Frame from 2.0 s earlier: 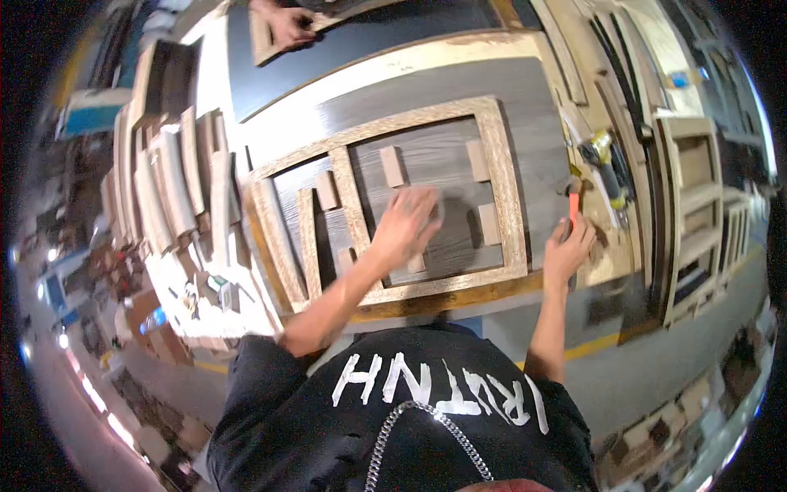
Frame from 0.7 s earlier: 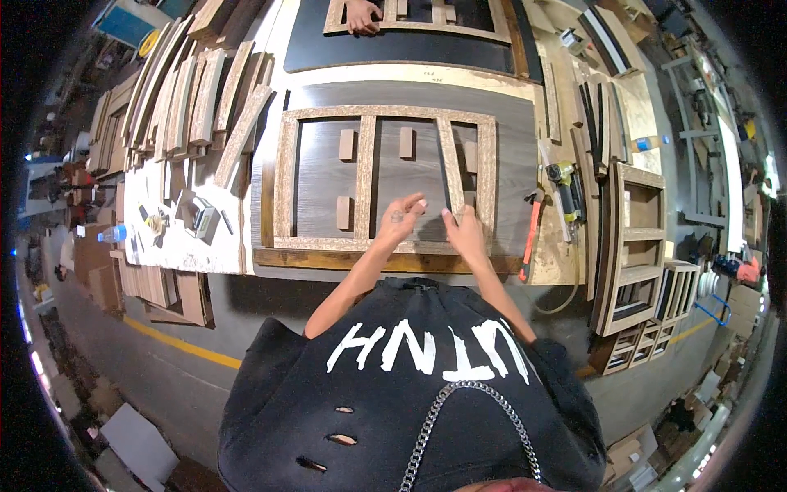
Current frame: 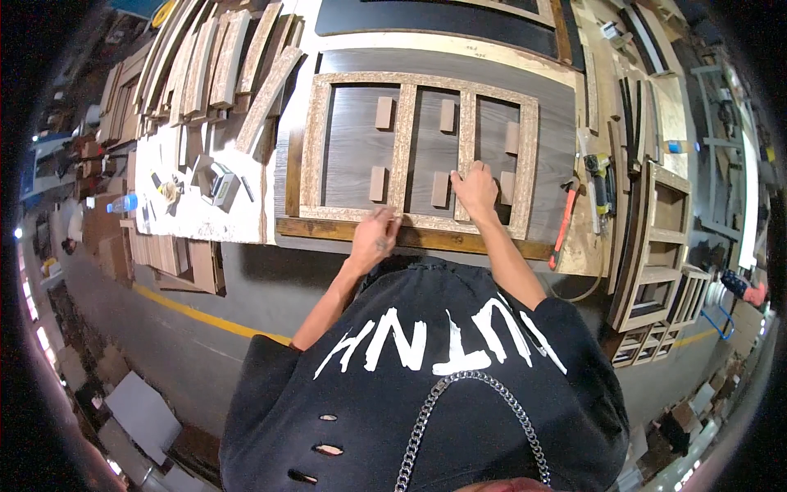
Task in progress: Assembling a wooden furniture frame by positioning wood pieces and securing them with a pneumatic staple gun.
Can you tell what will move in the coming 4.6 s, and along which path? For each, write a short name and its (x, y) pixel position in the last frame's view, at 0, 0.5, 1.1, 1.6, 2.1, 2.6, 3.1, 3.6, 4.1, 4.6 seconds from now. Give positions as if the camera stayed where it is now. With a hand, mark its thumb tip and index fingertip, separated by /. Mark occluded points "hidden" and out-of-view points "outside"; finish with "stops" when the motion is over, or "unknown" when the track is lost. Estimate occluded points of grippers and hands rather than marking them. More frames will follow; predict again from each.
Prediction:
left hand: (398, 219)/(393, 210) (435, 242)/(437, 216) (425, 246)/(436, 215) (425, 244)/(437, 215) (423, 230)/(424, 215) (423, 225)/(423, 210) (374, 193)/(372, 189) (393, 140)/(381, 123) (408, 145)/(376, 117) (304, 173)/(283, 159)
right hand: (454, 173)/(475, 170) (450, 170)/(472, 166) (448, 168)/(469, 165) (447, 170)/(467, 166) (448, 156)/(472, 153) (447, 147)/(472, 147) (455, 120)/(477, 117) (454, 119)/(477, 112) (396, 122)/(415, 122) (529, 142)/(554, 138)

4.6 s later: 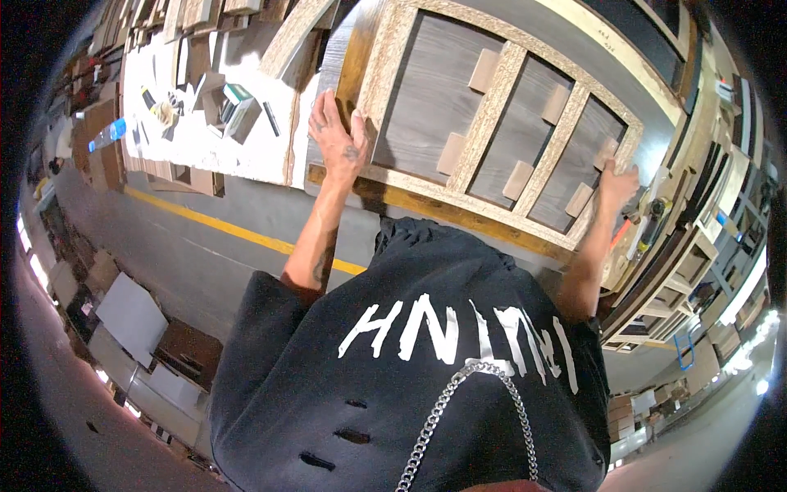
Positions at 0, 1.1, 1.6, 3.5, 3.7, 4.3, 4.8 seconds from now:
left hand: (356, 115)/(330, 93) (390, 92)/(354, 71) (363, 104)/(347, 91) (523, 60)/(550, 49) (491, 39)/(518, 28) (484, 34)/(516, 27) (482, 34)/(505, 20)
right hand: (613, 156)/(636, 164) (608, 177)/(610, 181) (584, 173)/(598, 178) (608, 115)/(618, 110) (595, 103)/(602, 97) (542, 152)/(547, 169) (531, 167)/(537, 175)

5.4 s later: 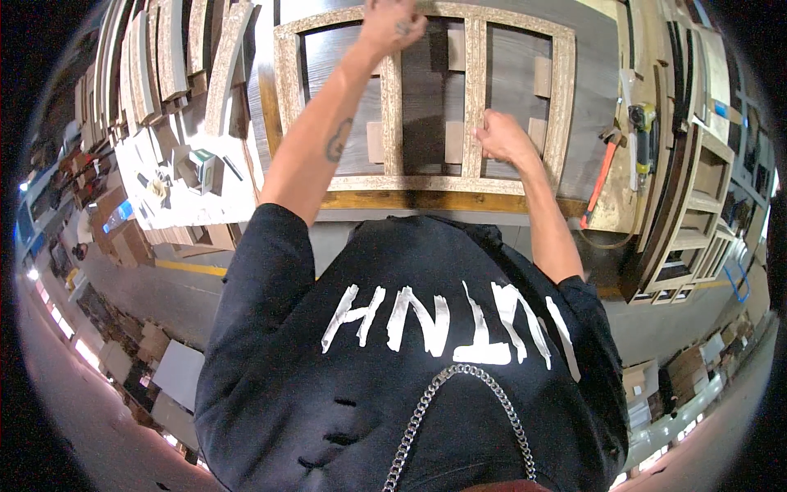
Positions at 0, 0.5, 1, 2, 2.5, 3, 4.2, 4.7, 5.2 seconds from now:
left hand: (431, 21)/outside (503, 78)/(444, 32) (496, 83)/(439, 42) (490, 81)/(435, 41) (538, 102)/(515, 57) (554, 41)/outside (408, 5)/(390, 9) (294, 73)/(258, 96) (297, 71)/(259, 96)
right hand: (478, 131)/(493, 134) (479, 132)/(490, 133) (479, 133)/(493, 137) (570, 101)/(570, 101) (574, 105)/(565, 95) (576, 116)/(569, 95) (573, 133)/(574, 111) (581, 130)/(579, 110) (578, 127)/(582, 112)

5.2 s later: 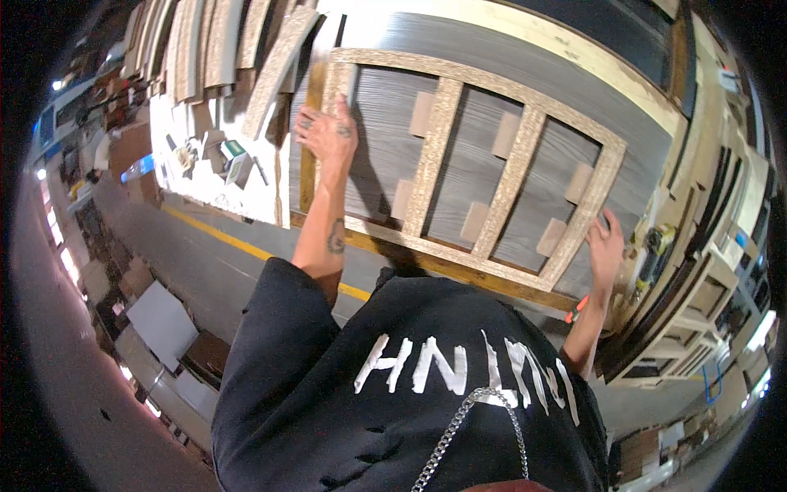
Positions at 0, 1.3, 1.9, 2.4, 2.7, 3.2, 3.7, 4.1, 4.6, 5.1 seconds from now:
orange-handled claw hammer: (579, 306) (579, 306) (602, 281) (629, 279) (599, 245) stops
yellow pneumatic staple gun: (653, 252) (659, 251) (662, 256) (662, 256) (662, 256) (657, 247) (657, 248) (471, 196) (454, 194) (450, 200)
left hand: (341, 97)/(299, 109) (331, 95)/(295, 109) (331, 95)/(292, 107) (333, 94)/(299, 108) (334, 101)/(299, 106) (340, 96)/(298, 106) (347, 94)/(307, 101) stops
right hand: (594, 226)/(604, 210) (647, 249)/(663, 251) (608, 255)/(621, 253) (623, 261)/(635, 254) (629, 251)/(639, 244) (649, 252)/(672, 251) (647, 242)/(670, 231) (485, 177)/(489, 175) (465, 178)/(467, 177) (454, 194)/(459, 189)

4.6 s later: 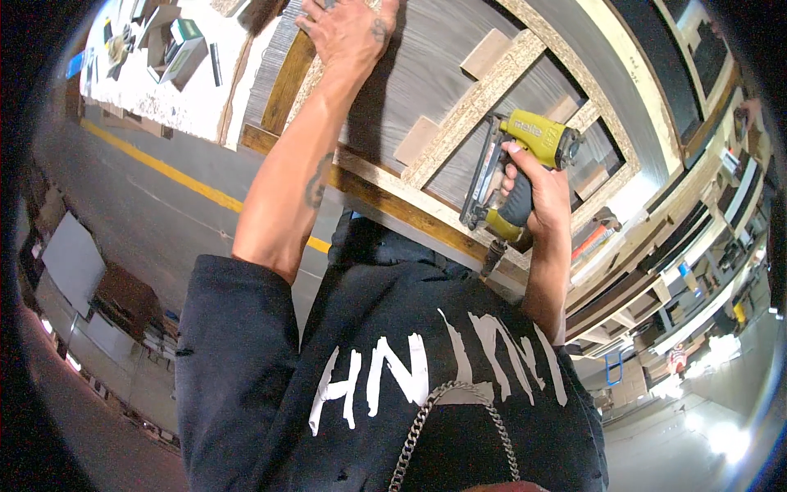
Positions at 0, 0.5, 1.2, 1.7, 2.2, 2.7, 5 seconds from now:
yellow pneumatic staple gun: (521, 169) (512, 172) (616, 95) (587, 67) (617, 72) (494, 206) (447, 228)
left hand: outside outside outside (384, 4)/outside (395, 3)/outside outside outside
right hand: (512, 146)/(508, 144) (492, 159)/(491, 153) (595, 102)/(603, 81) (580, 92)/(586, 79) (608, 81)/(617, 70) (505, 232)/(502, 197) (462, 247)/(464, 220)

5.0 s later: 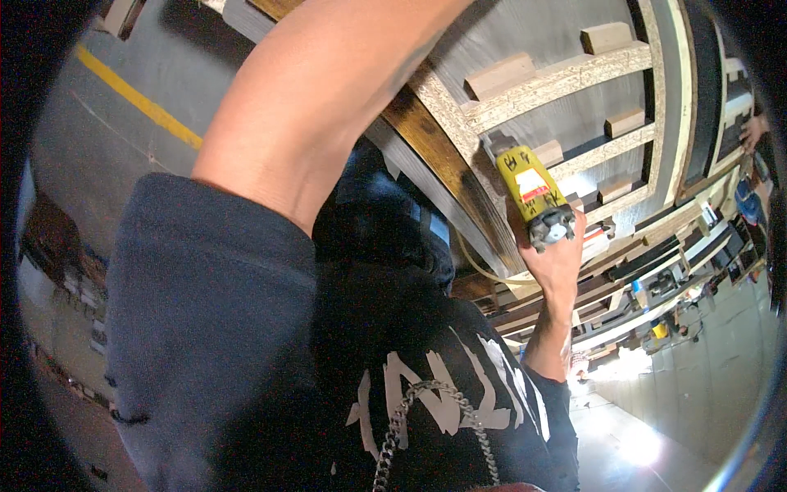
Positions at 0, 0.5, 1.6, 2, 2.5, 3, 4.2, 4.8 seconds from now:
yellow pneumatic staple gun: (531, 194) (491, 242) (752, 355) hidden (715, 320) hidden (542, 146) (549, 204)
right hand: (513, 219)/(524, 188) (473, 266)/(489, 240) unknown

